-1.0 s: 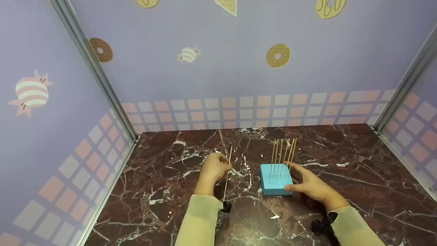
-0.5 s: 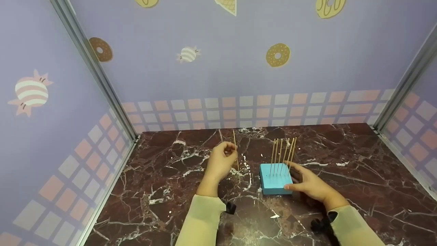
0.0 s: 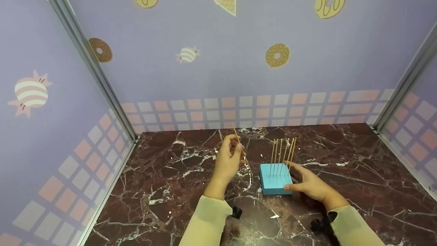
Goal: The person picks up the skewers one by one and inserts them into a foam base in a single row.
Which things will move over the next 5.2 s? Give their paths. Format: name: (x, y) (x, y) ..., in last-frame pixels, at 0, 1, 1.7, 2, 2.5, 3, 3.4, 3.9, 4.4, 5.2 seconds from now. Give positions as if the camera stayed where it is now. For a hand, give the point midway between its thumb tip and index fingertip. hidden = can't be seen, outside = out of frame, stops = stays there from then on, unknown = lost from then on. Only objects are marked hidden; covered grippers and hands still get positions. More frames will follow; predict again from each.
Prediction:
thin wooden skewer: (242, 150) (252, 150) (261, 152) (264, 152) (266, 154) (267, 156) stops
left hand: (240, 139) (251, 143) (261, 144) (263, 145) (265, 148) (267, 150) (267, 151) stops

